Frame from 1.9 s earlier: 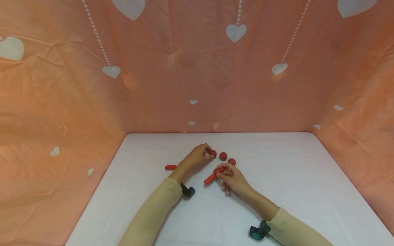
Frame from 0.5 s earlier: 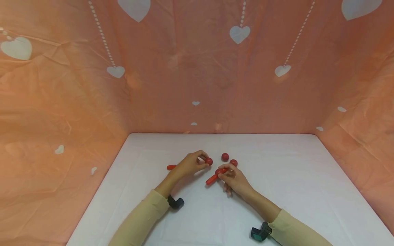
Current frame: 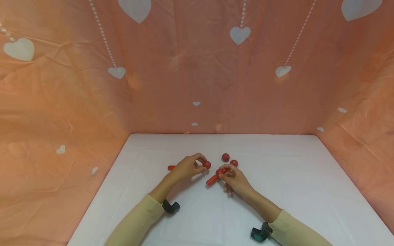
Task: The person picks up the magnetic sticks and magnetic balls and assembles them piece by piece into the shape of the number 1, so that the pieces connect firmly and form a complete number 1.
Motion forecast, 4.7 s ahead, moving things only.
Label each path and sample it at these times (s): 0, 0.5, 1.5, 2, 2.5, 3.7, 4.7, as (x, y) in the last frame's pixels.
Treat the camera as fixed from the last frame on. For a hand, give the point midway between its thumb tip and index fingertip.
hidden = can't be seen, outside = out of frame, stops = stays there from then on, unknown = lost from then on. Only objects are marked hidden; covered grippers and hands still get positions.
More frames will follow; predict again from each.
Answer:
red magnetic ball: (207, 165) (203, 169) (200, 182) (202, 186) stops
left hand: (204, 167) (200, 172) (197, 185) (198, 188) (200, 189) (194, 185) (183, 173)

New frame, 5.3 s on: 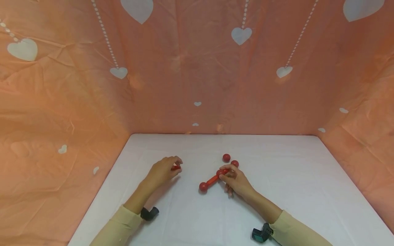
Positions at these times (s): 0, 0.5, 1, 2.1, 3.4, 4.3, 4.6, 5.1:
red magnetic stick: (175, 167) (175, 167) (175, 168) (178, 170) (187, 179) (192, 189) (193, 190) (195, 193)
left hand: (179, 168) (176, 167) (175, 169) (176, 172) (186, 183) (191, 193) (192, 195) (194, 197)

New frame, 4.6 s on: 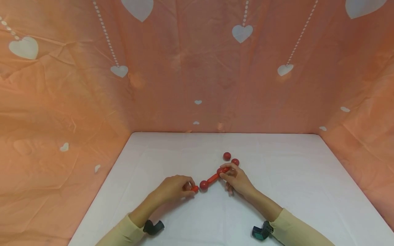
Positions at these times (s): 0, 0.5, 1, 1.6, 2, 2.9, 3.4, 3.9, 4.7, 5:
left hand: (192, 193) (194, 195) (195, 194) (195, 189) (197, 182) (206, 164) (211, 157) (217, 154) (224, 155) (225, 156)

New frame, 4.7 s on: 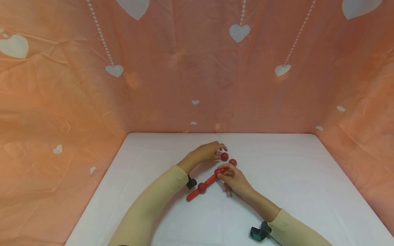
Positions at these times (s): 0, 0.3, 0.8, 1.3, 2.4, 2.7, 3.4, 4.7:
red magnetic ball: (224, 156) (224, 156) (224, 156) (220, 155) (203, 157) (199, 160) (190, 166) (177, 178)
left hand: (221, 155) (223, 156) (222, 157) (217, 157) (201, 159) (196, 161) (188, 168) (176, 179)

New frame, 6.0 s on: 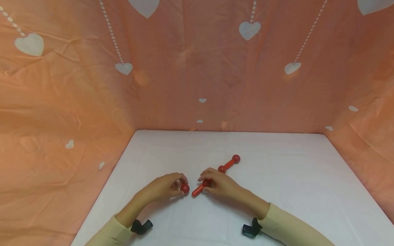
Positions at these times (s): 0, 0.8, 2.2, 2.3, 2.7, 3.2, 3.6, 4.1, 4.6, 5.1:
red magnetic ball: (206, 183) (206, 184) (206, 184) (206, 184) (207, 184) (207, 184) (208, 184) (211, 182) (214, 180) (218, 176)
red magnetic stick: (198, 191) (198, 191) (198, 191) (197, 191) (197, 191) (198, 191) (200, 191) (204, 192) (210, 190) (217, 186)
red magnetic ball: (185, 189) (187, 194) (188, 197) (188, 198) (188, 197) (189, 197) (190, 199) (197, 201) (205, 200) (214, 197)
red magnetic stick-and-ball chain: (222, 169) (222, 170) (222, 169) (221, 169) (222, 169) (222, 169) (223, 169) (222, 167) (221, 163) (221, 159)
left hand: (182, 191) (184, 196) (186, 200) (186, 200) (186, 200) (186, 200) (188, 200) (194, 202) (201, 201) (210, 199)
right hand: (199, 186) (198, 190) (199, 189) (199, 188) (203, 186) (208, 183) (208, 186) (210, 183) (214, 180) (218, 177)

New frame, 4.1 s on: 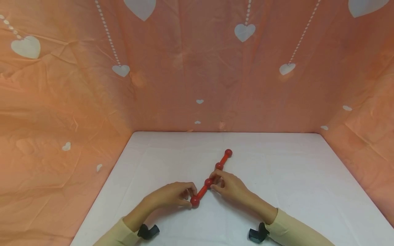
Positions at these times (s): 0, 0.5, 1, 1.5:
red magnetic ball: (209, 182) (212, 180) (215, 176) (218, 174)
red magnetic stick: (202, 192) (208, 190) (214, 187) (218, 184)
red magnetic ball: (195, 202) (203, 200) (212, 198) (218, 195)
red magnetic stick-and-ball chain: (219, 167) (218, 163) (219, 159) (218, 157)
left hand: (192, 203) (199, 202) (208, 199) (214, 197)
right hand: (208, 184) (211, 181) (215, 177) (219, 175)

